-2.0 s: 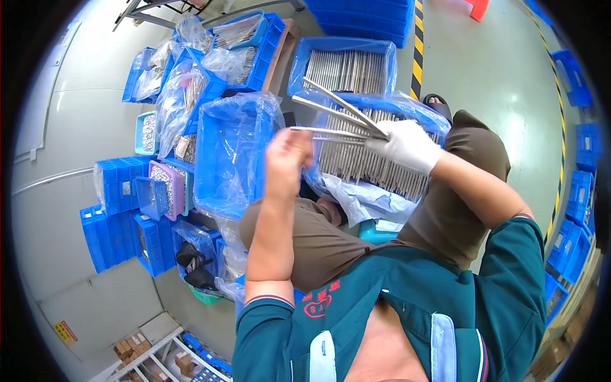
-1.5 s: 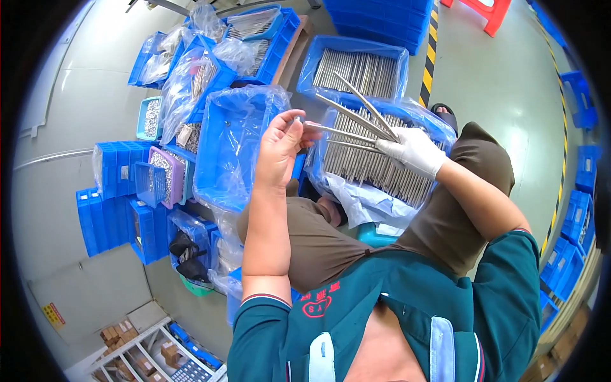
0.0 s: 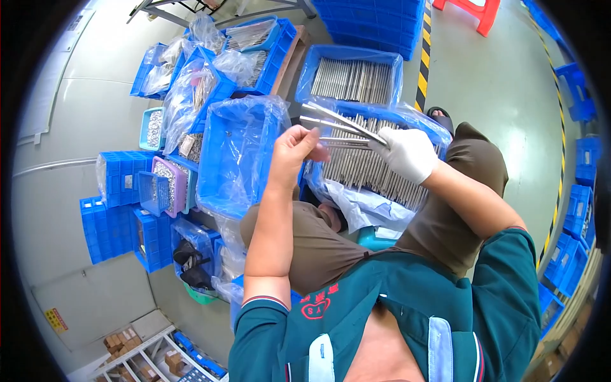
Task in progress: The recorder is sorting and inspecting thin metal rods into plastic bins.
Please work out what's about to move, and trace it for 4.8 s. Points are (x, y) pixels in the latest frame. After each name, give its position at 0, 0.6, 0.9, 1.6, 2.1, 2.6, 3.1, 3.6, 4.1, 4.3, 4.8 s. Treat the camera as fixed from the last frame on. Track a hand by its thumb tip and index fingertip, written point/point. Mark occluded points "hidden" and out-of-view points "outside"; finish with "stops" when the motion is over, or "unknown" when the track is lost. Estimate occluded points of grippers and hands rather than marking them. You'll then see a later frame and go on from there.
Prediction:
bunch of thin metal rods: (351, 126) (356, 129) (351, 118) (351, 137) (343, 145) (350, 112) (357, 101) (356, 125) (351, 130) (366, 120) (372, 129)
pair of thin metal rods: (344, 143) (342, 153) (340, 144) (353, 168) (345, 175) (333, 136) (329, 157) (328, 174) (292, 174) (238, 134) (194, 94)
small metal ring gauge: hidden (313, 136) (312, 130) (322, 150) (330, 165) hidden hidden hidden hidden hidden hidden
left hand: (316, 132)/(317, 138) (315, 143)/(318, 130) (313, 129)/(315, 125) (345, 163)/(346, 155) (336, 169)/(333, 156) (338, 131)/(349, 132) (355, 152)/(354, 145) (359, 173)/(352, 171) (318, 171)/(315, 169) (243, 137)/(238, 139) (188, 96)/(188, 97)
right hand: (374, 144)/(384, 144) (365, 164)/(371, 170) (364, 148)/(369, 153) (366, 164)/(372, 166) (362, 168)/(370, 169) (355, 142)/(357, 150) (371, 123)/(365, 143) (366, 161)/(368, 165) (366, 169)/(373, 173) (380, 157)/(387, 161) (381, 156)/(389, 157)

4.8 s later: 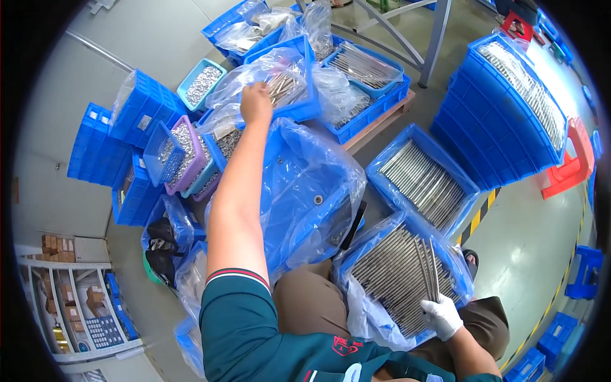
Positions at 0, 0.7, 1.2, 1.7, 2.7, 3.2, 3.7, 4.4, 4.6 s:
bunch of thin metal rods: (430, 272) (428, 269) (451, 240) (426, 272) (437, 267) (446, 279) (437, 282) (429, 285) (428, 294)
pair of thin metal rods: (274, 91) (271, 105) hidden hidden hidden hidden hidden hidden hidden
small metal ring gauge: hidden hidden hidden hidden (407, 247) (408, 266) (409, 274) (409, 285) (414, 311)
left hand: (266, 89)/(265, 89) (246, 105)/(247, 111) (422, 270)/(417, 265) (431, 303)/(431, 296) (403, 246)/(412, 237) (408, 268)/(413, 257) (410, 274)/(403, 271) (407, 293)/(416, 281) (411, 323)/(416, 309)
right hand: (422, 302)/(427, 305) (421, 295)/(425, 298) (432, 277)/(434, 276) (416, 308)/(427, 291) (438, 296)/(436, 294) (447, 304)/(448, 300) (441, 306)/(445, 303) (426, 309)/(422, 314) (421, 327)/(417, 328)

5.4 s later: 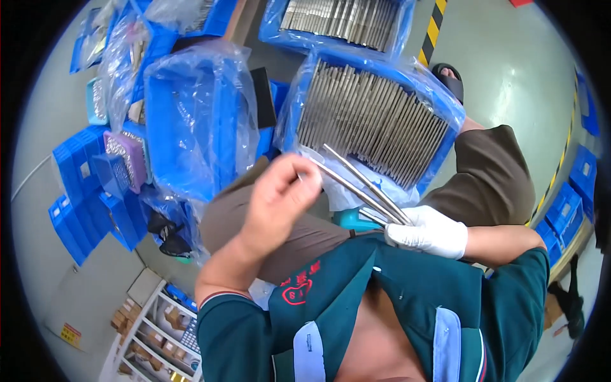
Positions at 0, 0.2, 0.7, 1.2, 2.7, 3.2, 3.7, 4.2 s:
bunch of thin metal rods: (368, 191) (360, 182) (361, 162) (360, 160) (357, 160) (351, 165) (355, 171) (393, 102)
small metal ring gauge: hidden hidden hidden hidden (252, 132) (295, 142) (312, 164) hidden
left hand: (321, 186)/(321, 178) (286, 144)/(301, 132) (281, 148)/(316, 151) (281, 143)/(316, 140) (247, 140)/(263, 121) (295, 152)/(307, 129) (316, 180)/(326, 143) (341, 160)/(341, 151)
right hand: (388, 229)/(386, 240) (385, 213)/(393, 229) (380, 197)/(392, 210) (381, 194)/(389, 200) (379, 193)/(389, 189) (373, 197)/(384, 193) (370, 201)/(385, 202) (396, 134)/(387, 151)

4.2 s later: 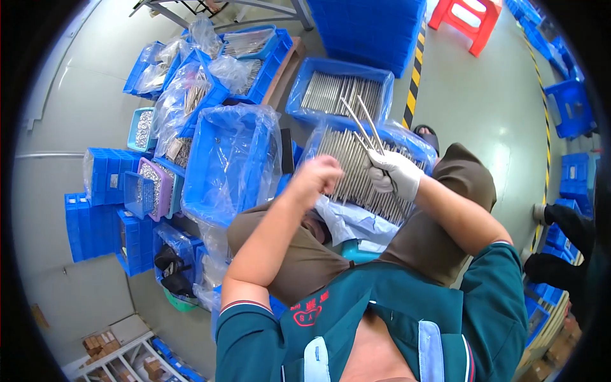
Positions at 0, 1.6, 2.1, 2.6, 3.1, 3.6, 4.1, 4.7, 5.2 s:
bunch of thin metal rods: (368, 131) (358, 103) (372, 104) hidden hidden hidden hidden hidden hidden
small metal ring gauge: hidden hidden hidden (302, 135) (286, 142) (268, 142) (263, 141) (272, 141) (286, 143)
bunch of thin metal rods: hidden hidden hidden hidden hidden hidden (386, 152) (380, 151) (364, 161)
left hand: (337, 175)/(337, 170) (168, 119)/(164, 120) (212, 161)/(213, 154) (285, 133)/(295, 133) (278, 130)/(286, 134) (259, 135)/(271, 134) (253, 135)/(266, 135) (264, 131)/(277, 132) (279, 135)/(286, 133)
right hand: (372, 151)/(368, 165) (359, 102)/(356, 106) (370, 98)/(377, 99) (390, 138)/(390, 140) (375, 169)/(383, 170) (369, 166)/(378, 165) (388, 165)/(393, 165) (384, 167)/(386, 170) (362, 163)/(362, 175)

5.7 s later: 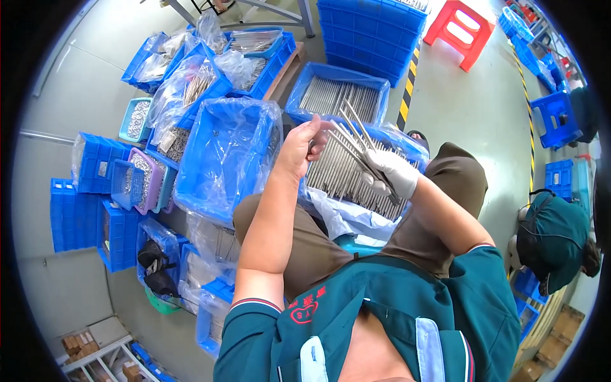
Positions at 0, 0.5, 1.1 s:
single thin metal rod: hidden (355, 155) (321, 153)
left hand: (316, 116)/(328, 129) (339, 125)/(345, 136) (304, 110)/(313, 118)

